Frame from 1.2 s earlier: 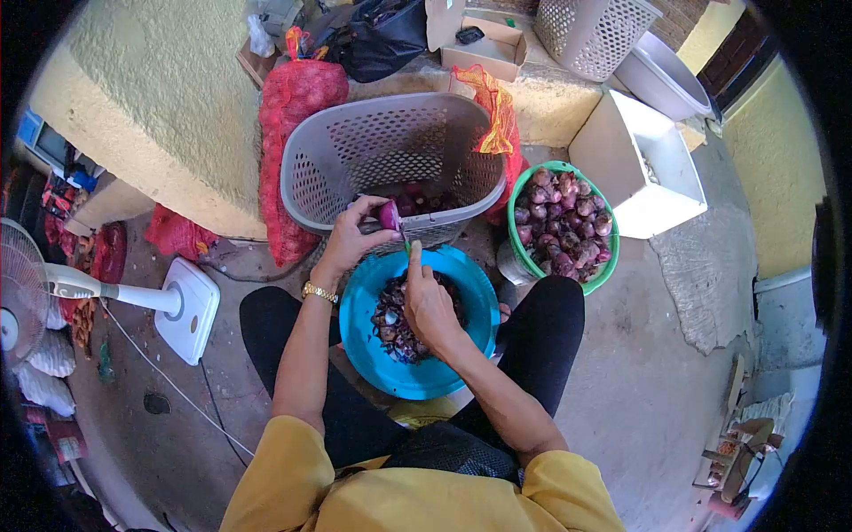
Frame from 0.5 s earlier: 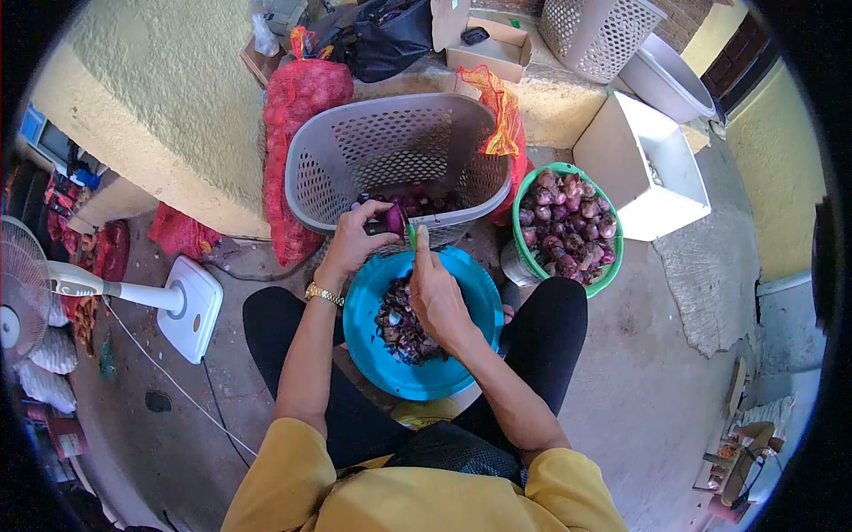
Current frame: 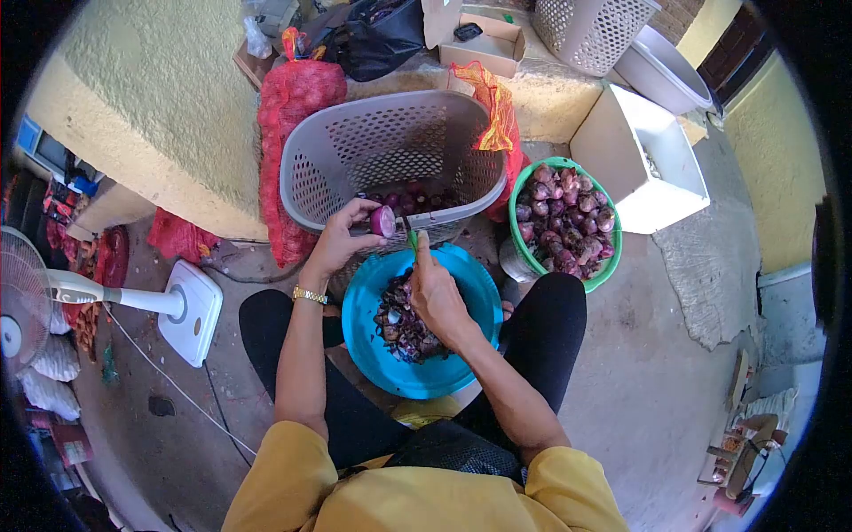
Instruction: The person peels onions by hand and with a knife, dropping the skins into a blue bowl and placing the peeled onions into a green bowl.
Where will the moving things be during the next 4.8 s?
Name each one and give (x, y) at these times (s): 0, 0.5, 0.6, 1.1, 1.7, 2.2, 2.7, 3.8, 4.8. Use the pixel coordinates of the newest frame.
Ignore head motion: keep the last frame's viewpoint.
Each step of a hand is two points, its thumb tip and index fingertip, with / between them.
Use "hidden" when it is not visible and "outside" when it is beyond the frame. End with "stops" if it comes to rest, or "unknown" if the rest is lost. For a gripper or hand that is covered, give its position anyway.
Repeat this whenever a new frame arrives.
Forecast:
peeled red onion: (382, 221) (381, 216) (382, 216) (384, 222) (384, 220) (383, 223) (385, 226) (365, 216) (366, 209)
green-handled utility knife: (413, 238) (399, 237) (398, 238) (410, 245) (403, 235) (405, 238) (404, 236) (430, 236) (436, 231)
left hand: (385, 243)/(381, 209) (384, 234)/(378, 207) (385, 234)/(379, 208) (385, 243)/(380, 207) (387, 241)/(383, 207) (389, 240)/(381, 210) (385, 242)/(381, 213) (368, 244)/(350, 197) (374, 238)/(359, 192)
right hand: (418, 281)/(431, 231) (409, 286)/(416, 232) (409, 287)/(413, 232) (414, 281)/(426, 235) (408, 275)/(421, 227) (406, 275)/(423, 232) (405, 265)/(420, 225) (422, 261)/(434, 240) (420, 259)/(433, 217)

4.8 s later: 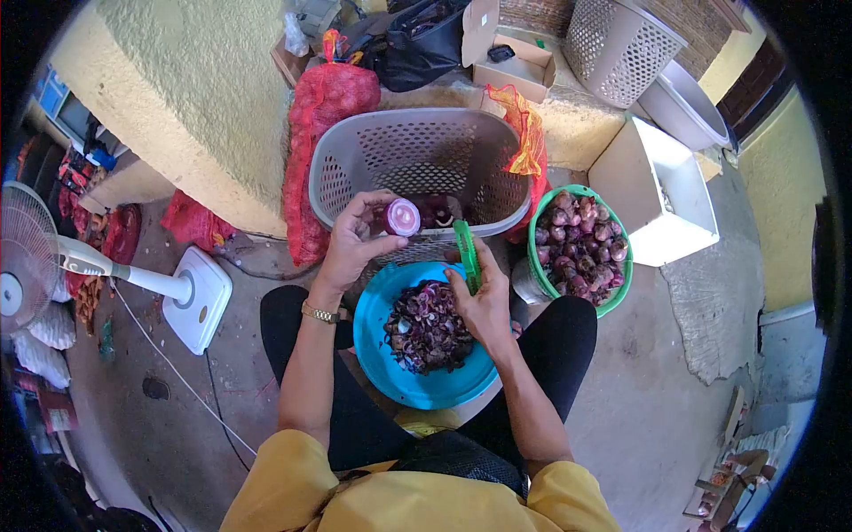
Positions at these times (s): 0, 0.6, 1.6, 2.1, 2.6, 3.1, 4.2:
green-handled utility knife: (465, 246) (468, 244) (479, 234) (471, 243) (459, 265) (468, 259) (615, 207)
left hand: (406, 247)/(396, 200) (405, 243)/(394, 190) (401, 194)/(409, 194) (411, 178)/(406, 185) (426, 260)/(425, 252) (414, 286)/(404, 280) (447, 283)/(447, 262)
right hand: (448, 271)/(463, 233) (451, 264)/(476, 229) (482, 252)/(472, 240) (472, 262)/(462, 254) (473, 270)/(450, 278) (480, 268)/(469, 290) (596, 209)/(615, 207)

